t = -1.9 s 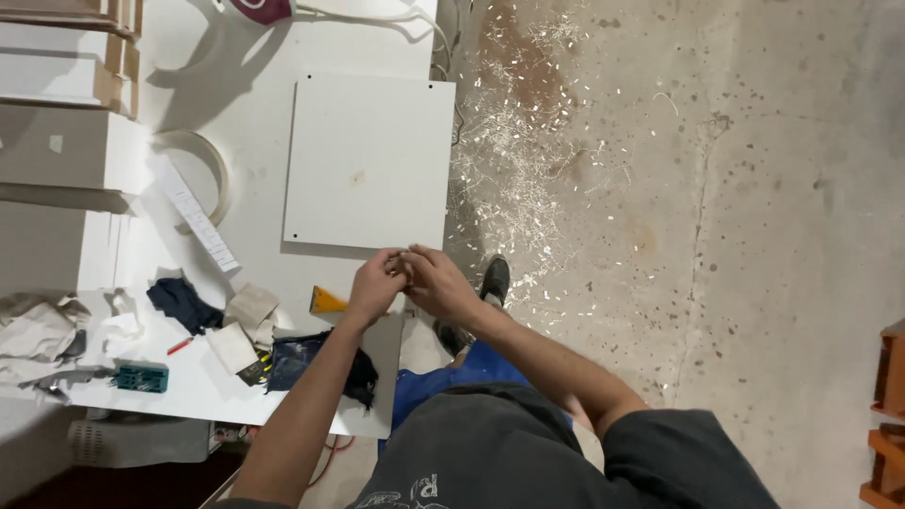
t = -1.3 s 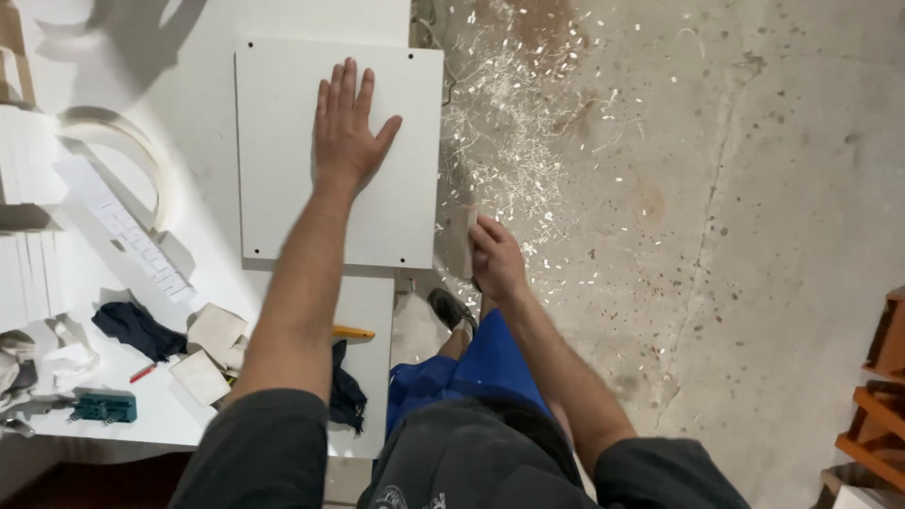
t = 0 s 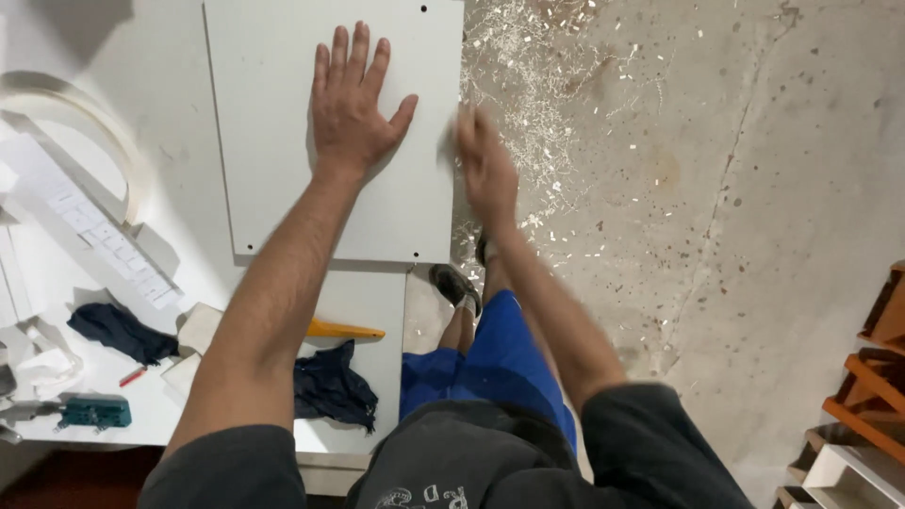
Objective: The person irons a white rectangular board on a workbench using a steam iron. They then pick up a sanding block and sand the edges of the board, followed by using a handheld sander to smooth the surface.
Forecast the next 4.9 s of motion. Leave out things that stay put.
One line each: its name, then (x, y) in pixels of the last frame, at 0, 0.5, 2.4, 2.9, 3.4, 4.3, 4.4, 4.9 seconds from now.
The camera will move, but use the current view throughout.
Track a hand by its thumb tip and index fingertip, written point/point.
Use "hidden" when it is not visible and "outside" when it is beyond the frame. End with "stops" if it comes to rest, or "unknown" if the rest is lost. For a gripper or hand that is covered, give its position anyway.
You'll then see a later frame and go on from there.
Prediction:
small wooden sanding block: (464, 124) (461, 161) (453, 173) (446, 239) (452, 212) (338, 280) (353, 283) (358, 288)
yellow scraper: (339, 331) (339, 331) (339, 331) (339, 331) (339, 331) (339, 331) (339, 331) (388, 317)
right hand: (465, 142)/(466, 117) (465, 163)/(467, 136) (455, 211)/(447, 190) (456, 235)/(445, 223) (454, 205)/(453, 185) (341, 295)/(334, 283) (349, 278)/(358, 275) (343, 337)/(313, 323)

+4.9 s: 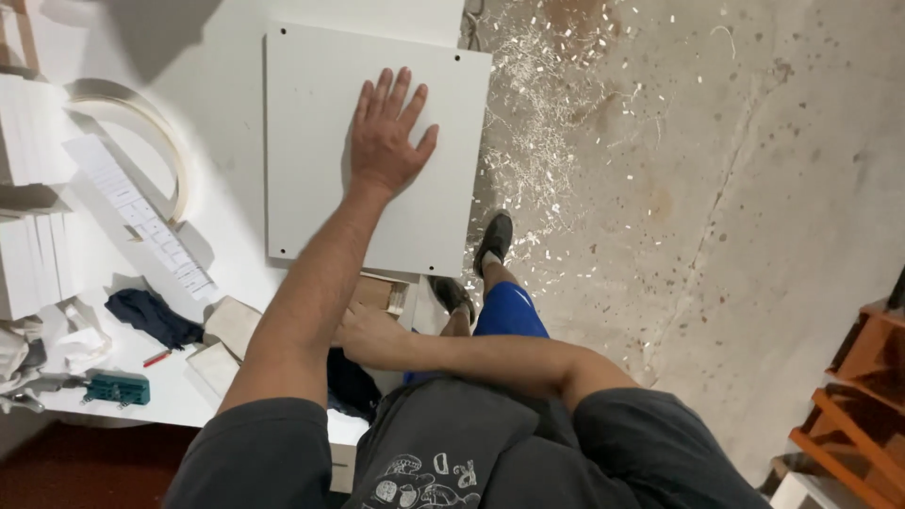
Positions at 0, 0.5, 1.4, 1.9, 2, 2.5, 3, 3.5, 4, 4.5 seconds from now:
small wooden sanding block: (376, 294) (376, 294) (376, 294) (376, 294) (376, 294) (376, 294) (376, 294) (376, 294) (351, 291) (409, 298)
yellow scraper: (403, 318) (446, 310) (452, 292) (467, 209) (469, 185) (506, 67) (561, 188) (439, 319) (360, 330) (360, 330)
left hand: (434, 121)/(425, 81) (434, 118)/(423, 79) (435, 118)/(425, 80) (435, 116)/(426, 78) (437, 117)/(426, 78) (437, 115)/(427, 77) (562, 163)/(554, 152) (548, 204)/(523, 214) (309, 232)/(303, 255) (381, 173)/(369, 164)
right hand: (352, 334)/(326, 318) (440, 318)/(439, 329) (448, 291)/(442, 296) (463, 204)/(458, 214) (466, 179)/(457, 185) (504, 68)/(495, 71) (558, 199)/(556, 182) (446, 331)/(444, 308) (356, 311)/(356, 297) (401, 304)/(404, 287)

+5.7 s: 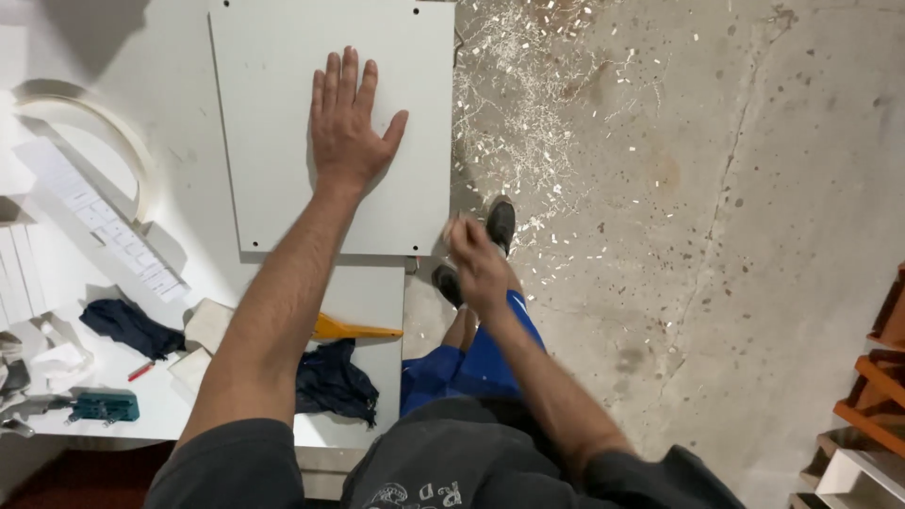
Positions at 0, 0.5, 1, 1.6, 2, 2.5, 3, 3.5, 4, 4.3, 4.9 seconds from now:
small wooden sanding block: (455, 232) (446, 148) (454, 235) (457, 218) (455, 239) (459, 113) (452, 113) (461, 84) (456, 40) (450, 30) (440, 111)
right hand: (455, 238)/(453, 224) (453, 173)/(456, 147) (454, 243)/(454, 220) (457, 236)/(456, 214) (455, 245)/(451, 221) (455, 137)/(465, 109) (450, 130)/(446, 124) (459, 97)/(454, 85) (449, 47)/(446, 25) (453, 53)/(447, 50) (453, 105)/(435, 118)

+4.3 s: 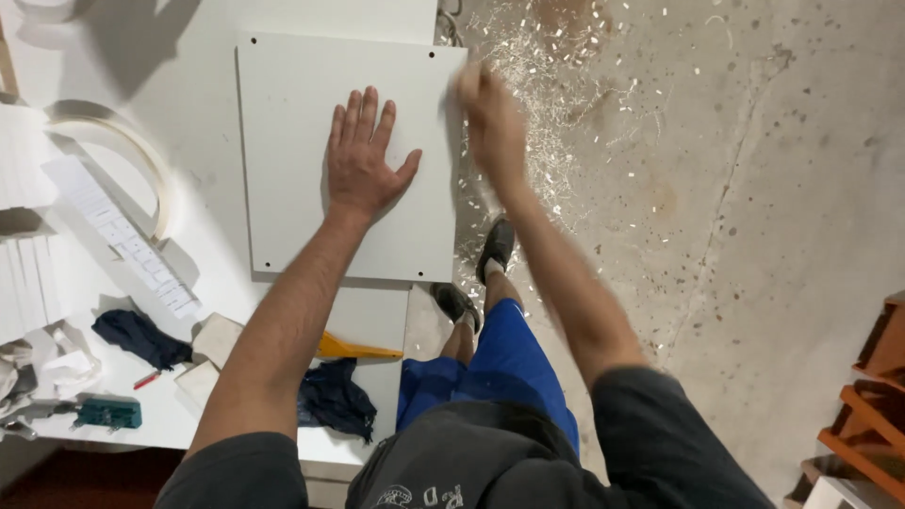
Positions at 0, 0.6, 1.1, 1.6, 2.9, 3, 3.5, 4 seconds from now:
small wooden sanding block: (470, 79) (456, 155) (451, 135) hidden hidden (517, 195) stops
right hand: (470, 97)/(465, 91) (468, 146)/(449, 155) (453, 148)/(463, 130) unknown

